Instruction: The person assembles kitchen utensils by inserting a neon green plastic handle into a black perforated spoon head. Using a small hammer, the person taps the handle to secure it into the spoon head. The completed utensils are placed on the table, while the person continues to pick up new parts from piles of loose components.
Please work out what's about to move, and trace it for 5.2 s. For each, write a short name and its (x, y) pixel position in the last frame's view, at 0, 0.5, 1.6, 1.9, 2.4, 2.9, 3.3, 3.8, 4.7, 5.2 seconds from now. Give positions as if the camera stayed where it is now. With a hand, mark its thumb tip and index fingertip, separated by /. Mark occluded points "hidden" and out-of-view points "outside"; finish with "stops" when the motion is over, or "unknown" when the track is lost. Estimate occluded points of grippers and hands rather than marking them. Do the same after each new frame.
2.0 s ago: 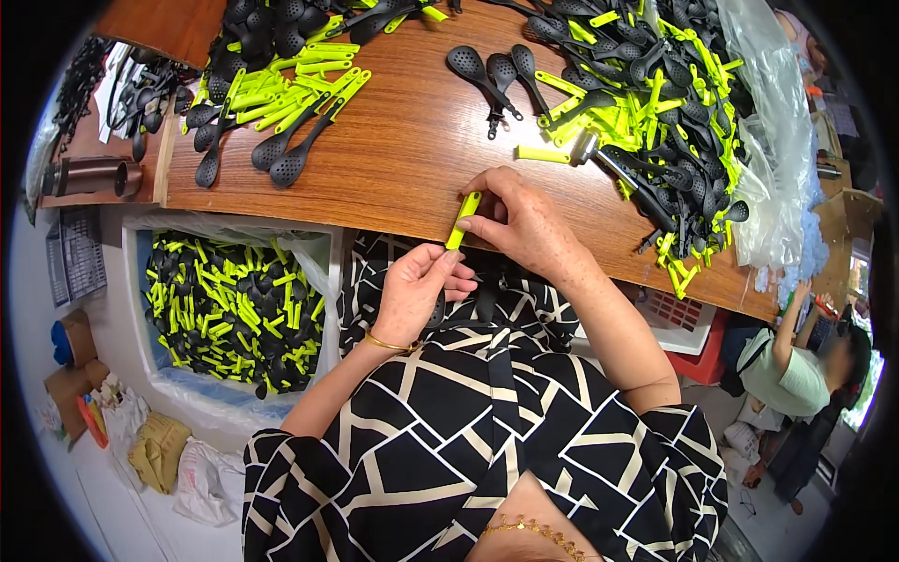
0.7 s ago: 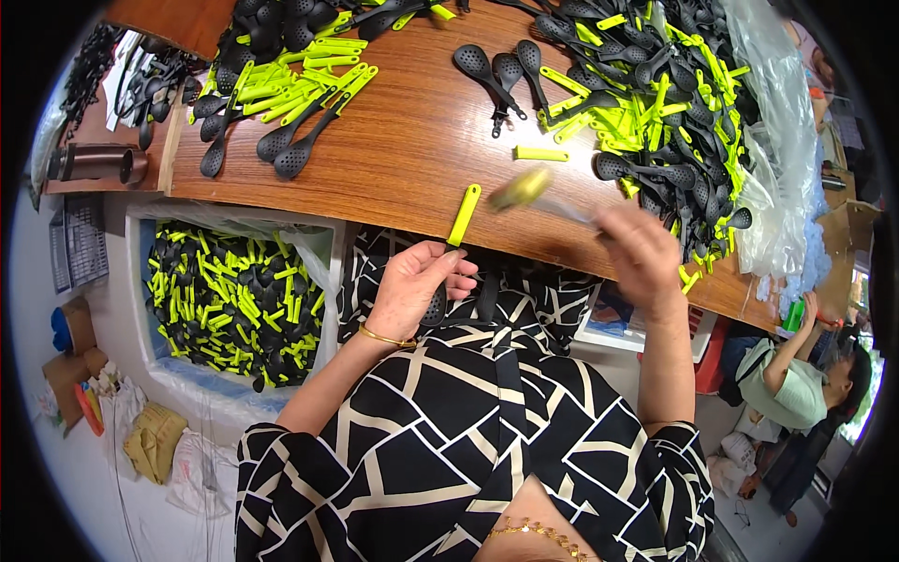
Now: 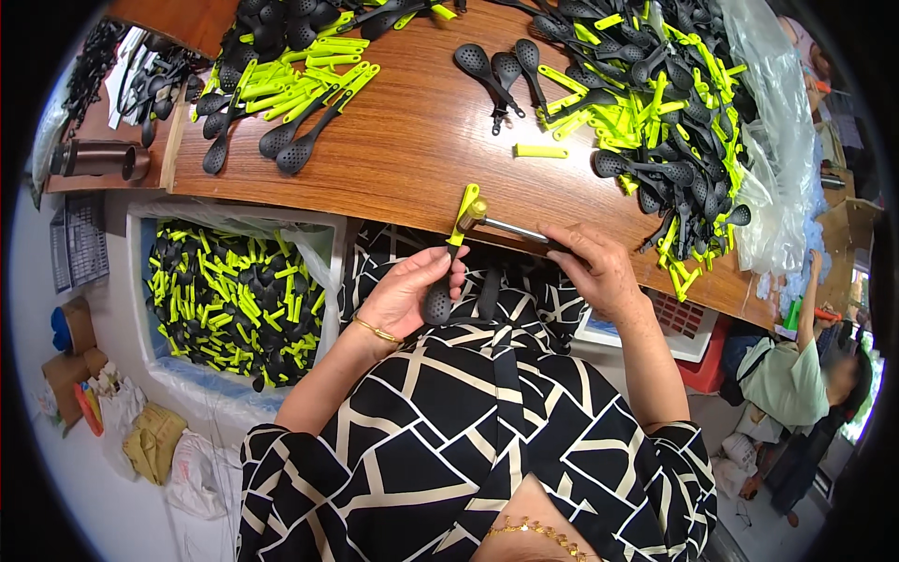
small hammer: (523, 232) (524, 233) (629, 181) (623, 188) stops
black perforated spoon head: (480, 69) (480, 69) (480, 69) (480, 69) (506, 82) (479, 148) (481, 198) (456, 246) (441, 287) (440, 287)
neon green handle: (541, 152) (541, 152) (541, 152) (537, 149) (571, 128) (546, 146) (508, 192) (472, 212) stops
left hand: (448, 254)/(462, 253) (461, 257)/(454, 252) (254, 293)/(232, 284) (434, 151)/(454, 128) (494, 92)/(505, 76) (493, 156)/(504, 140) (471, 206)/(479, 194) (453, 254)/(462, 256) stops
right hand: (556, 257)/(544, 230) (564, 253)/(551, 231) (552, 165)/(550, 145) (535, 148)/(535, 135) (548, 129)/(554, 117) (532, 151)/(527, 133) (506, 190)/(499, 179) (503, 199)/(497, 195) (587, 62)/(568, 40) (592, 12)/(594, 10)

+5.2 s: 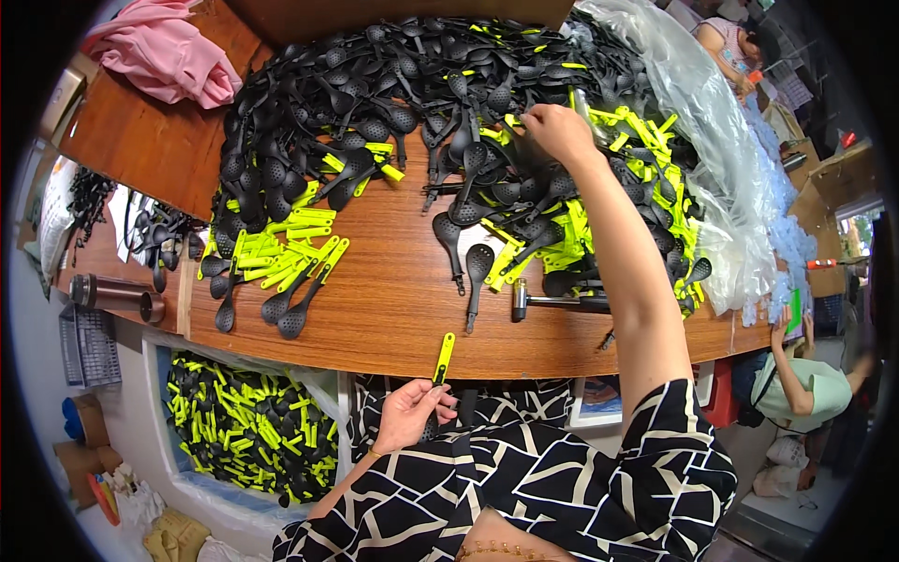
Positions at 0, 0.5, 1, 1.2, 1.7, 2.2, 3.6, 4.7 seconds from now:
small hammer: (565, 302) (565, 302) (565, 302) (565, 302) (565, 302) (565, 302) (479, 369) (523, 326)
black perforated spoon head: (431, 416) (433, 418) (432, 425) (432, 426) (432, 422) (433, 424) (432, 425) (406, 401)
neon green handle: (444, 358) (447, 358) (444, 369) (444, 372) (442, 366) (443, 372) (454, 348) (420, 359)
neon green handle cover piece: hidden (522, 129) (448, 366) (446, 369) (442, 363) (443, 370) (454, 350) (419, 361)
left hand: (437, 389)/(447, 388) (441, 389)/(449, 388) (445, 385)/(454, 385) (445, 384)/(454, 384) (445, 382)/(454, 382) (445, 383)/(454, 386) (443, 383)/(456, 379) (416, 385)/(423, 381)
right hand: (526, 123)/(528, 119) (520, 139)/(524, 129) (458, 362)/(452, 354) (452, 366)/(448, 358) (453, 362)/(447, 352) (452, 372)/(450, 364) (515, 362)/(485, 353) (556, 321)/(534, 311)

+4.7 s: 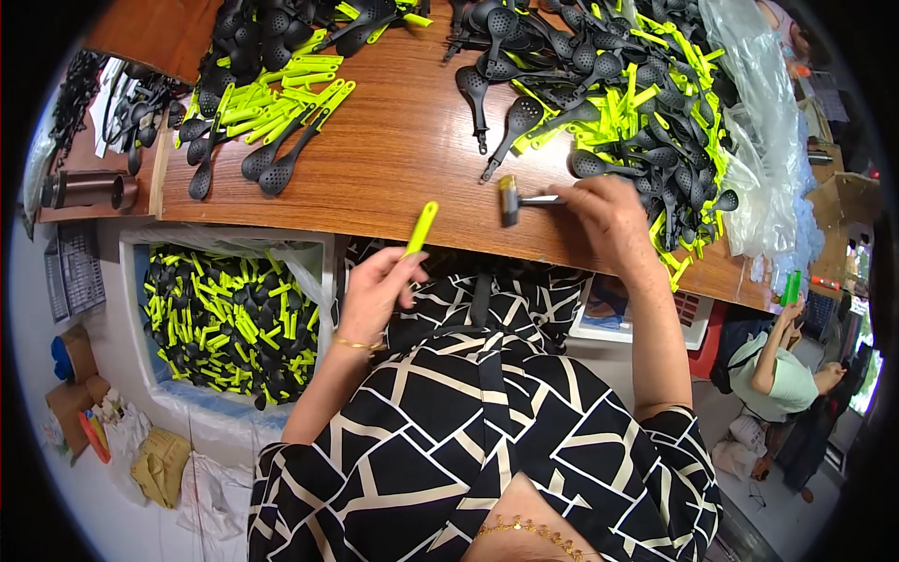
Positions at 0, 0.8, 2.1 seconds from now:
small hammer: (551, 200) (617, 175) (617, 175)
black perforated spoon head: (515, 126) (502, 191) (459, 161)
left hand: (413, 259)/(421, 257) (488, 203)/(502, 163) (456, 181)/(464, 161)
right hand: (582, 207)/(559, 190) (511, 202)/(507, 188) (490, 174)/(476, 155)

